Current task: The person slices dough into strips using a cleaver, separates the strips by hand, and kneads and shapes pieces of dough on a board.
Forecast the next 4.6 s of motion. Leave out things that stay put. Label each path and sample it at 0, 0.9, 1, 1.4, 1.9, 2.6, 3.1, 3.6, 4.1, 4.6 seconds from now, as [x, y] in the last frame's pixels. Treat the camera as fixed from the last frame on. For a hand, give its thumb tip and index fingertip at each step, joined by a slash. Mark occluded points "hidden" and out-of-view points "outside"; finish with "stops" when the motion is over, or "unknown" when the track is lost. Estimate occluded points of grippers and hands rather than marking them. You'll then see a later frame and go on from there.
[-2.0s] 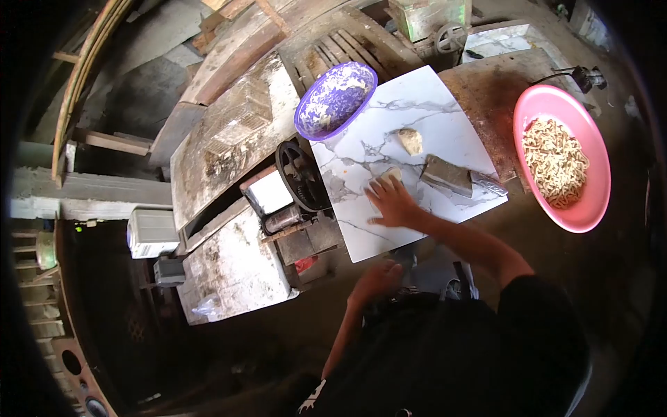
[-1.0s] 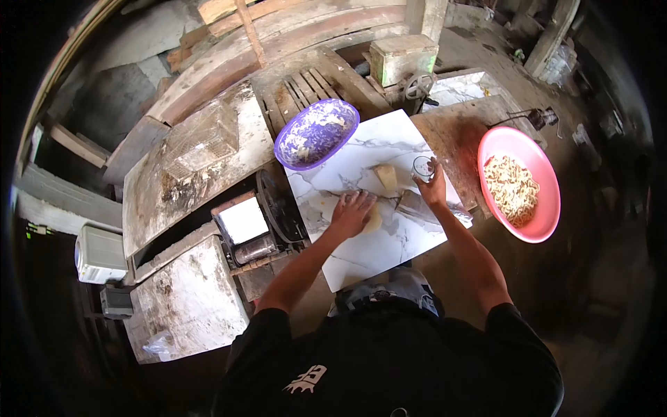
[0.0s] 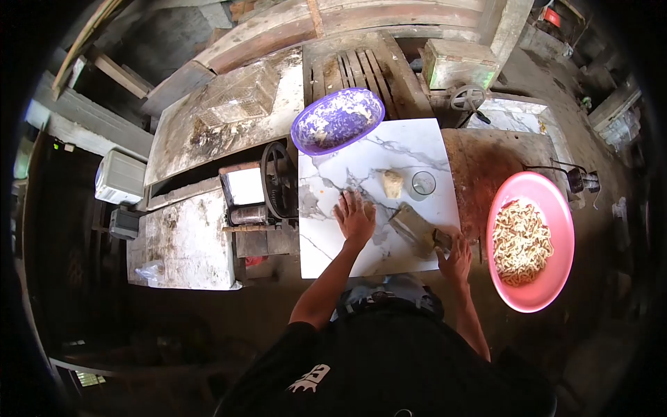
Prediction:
metal cleaver: [422, 232] [405, 248] [400, 248] [385, 246] [367, 231] [369, 242] [366, 236] [366, 234] [363, 238] [365, 233]
flat dough piece: [365, 212] [360, 216] [365, 221] [365, 225] [364, 219] stops
left hand: [372, 206]/[355, 191] [372, 225]/[364, 203] [372, 228]/[367, 205] [367, 226]/[367, 206] [364, 220]/[367, 211] [363, 219]/[364, 211] stops
right hand: [439, 250]/[454, 232] [420, 266]/[420, 261] [412, 271]/[414, 266] [385, 270]/[394, 264] [364, 254]/[374, 249] [367, 271]/[377, 268] [363, 256]/[373, 258] [363, 257]/[373, 256] [360, 260]/[369, 261] [362, 256]/[373, 257]

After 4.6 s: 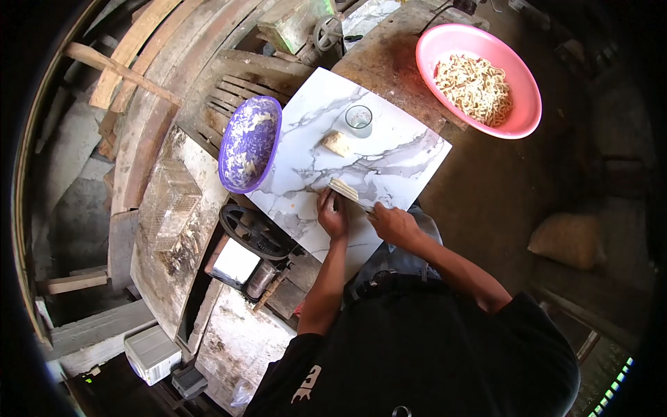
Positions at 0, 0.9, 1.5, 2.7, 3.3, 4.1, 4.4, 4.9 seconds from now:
metal cleaver: [355, 201] [352, 203] [353, 207] [348, 209] [339, 210] [344, 214] stops
left hand: [338, 194]/[336, 188] [337, 198]/[334, 192] [334, 200]/[332, 197] [329, 202]/[326, 199] [327, 204]/[324, 201] [328, 207]/[324, 203] [329, 207]/[324, 203] [327, 211]/[325, 209]
right hand: [372, 219]/[380, 211] [368, 220]/[375, 213] [366, 224]/[376, 217] [364, 225]/[374, 218] [356, 224]/[365, 219] [360, 230]/[369, 223] [365, 230]/[371, 222] [365, 234]/[374, 226]

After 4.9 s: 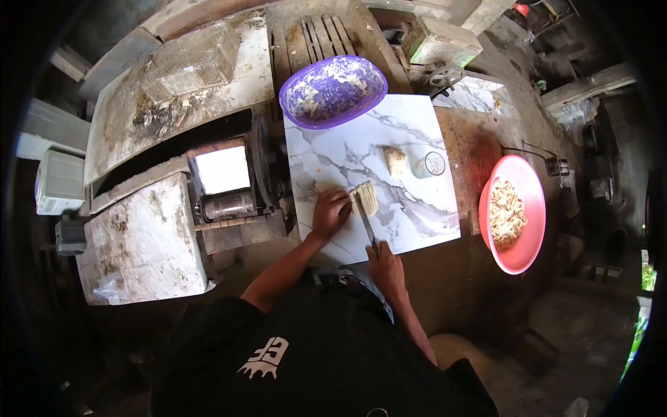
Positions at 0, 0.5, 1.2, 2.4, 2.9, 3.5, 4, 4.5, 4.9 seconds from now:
metal cleaver: [367, 224] [375, 251] [412, 219] [420, 206] stops
flat dough piece: [365, 199] [364, 201] [367, 200] [406, 204] [377, 200] [368, 198] stops
left hand: [349, 204]/[349, 200] [346, 200]/[347, 196] [351, 201]/[348, 198] [459, 213]/[461, 212] [361, 202]/[356, 194] [353, 196]/[346, 194] [359, 221]/[360, 223] [374, 213]/[379, 217] [416, 223]/[418, 225]
right hand: [369, 249]/[378, 248] [378, 274]/[386, 272] [415, 236]/[416, 241] [460, 223]/[457, 215] [529, 210]/[535, 202] [376, 191]/[371, 180] [377, 192]/[376, 186] [399, 218]/[393, 213] [427, 229]/[423, 227]

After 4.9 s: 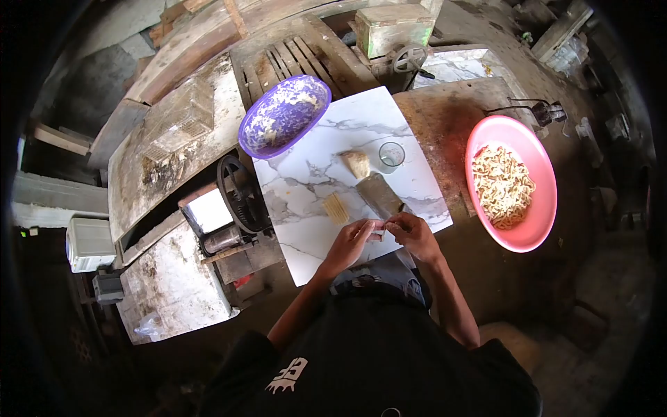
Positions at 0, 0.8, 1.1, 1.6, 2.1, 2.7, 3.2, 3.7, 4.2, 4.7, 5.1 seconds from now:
left hand: [371, 222]/[380, 224] [320, 205]/[314, 200] [325, 205]/[322, 201] [321, 208]/[318, 209] [328, 207]/[322, 198] [326, 210]/[321, 210] [331, 237]/[326, 236] [384, 232]/[380, 231] [462, 221]/[458, 217] [463, 211]/[458, 205] [483, 215]/[481, 208]
right hand: [388, 227]/[388, 224] [518, 168]/[519, 158] [485, 166]/[480, 160] [342, 197]/[336, 189] [338, 198]/[336, 196] [334, 199]/[334, 192] [366, 233]/[366, 229] [512, 172]/[512, 162] [499, 204]/[496, 189] [511, 206]/[508, 196] [487, 230]/[480, 214]

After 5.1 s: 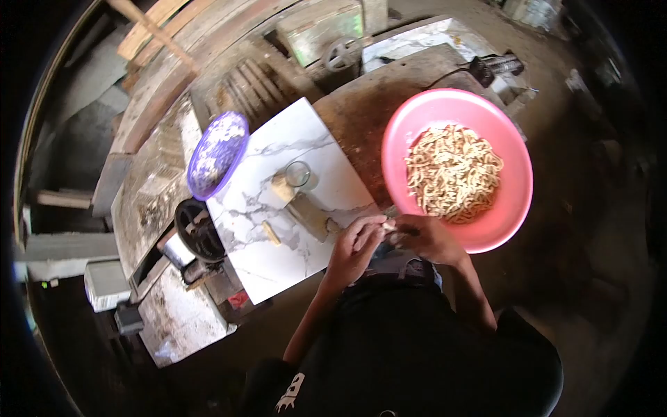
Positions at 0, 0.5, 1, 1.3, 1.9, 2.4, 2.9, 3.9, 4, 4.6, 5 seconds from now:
left hand: [380, 230]/[383, 219] [262, 230]/[260, 225] [264, 227]/[262, 226] [250, 230]/[252, 230] [258, 228]/[259, 224] [257, 229]/[260, 229] [258, 252]/[262, 253] [266, 258]/[274, 256] [272, 261]/[280, 258] [298, 260]/[298, 250] [318, 248]/[319, 234]
right hand: [397, 243]/[391, 224] [469, 196]/[472, 183] [290, 230]/[285, 223] [270, 227]/[266, 219] [261, 232]/[263, 225] [310, 286]/[310, 277] [340, 270]/[337, 258] [291, 254]/[284, 241] [287, 268]/[280, 257] [409, 181]/[398, 169] [404, 188]/[399, 175]

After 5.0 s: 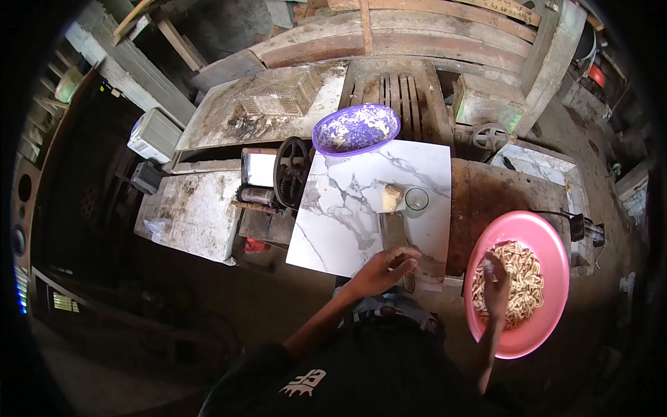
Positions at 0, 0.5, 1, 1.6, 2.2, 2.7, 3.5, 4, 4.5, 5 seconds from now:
metal cleaver: [395, 237] [395, 237] [395, 237] [395, 237] [371, 226] [326, 234] stops
thick dough lump: [392, 197] [392, 197] [393, 199] [391, 203] [362, 222] [322, 236] [327, 206] [346, 194] [321, 197] [342, 214]
left hand: [412, 262]/[416, 253] [406, 237]/[408, 229] [392, 205]/[397, 179] [396, 205]/[396, 190] [359, 203]/[367, 208] [318, 215]/[337, 219] [280, 199]/[324, 191] [296, 185]/[323, 178] [327, 200]/[328, 202] [327, 188]/[321, 224]
right hand: [485, 267]/[488, 256] [459, 277]/[452, 269] [494, 310]/[507, 301] [500, 310]/[509, 305] [382, 244]/[390, 233] [306, 223]/[328, 199] [336, 190]/[331, 192] [388, 184]/[349, 173] [334, 183]/[326, 172] [389, 179]/[359, 198]

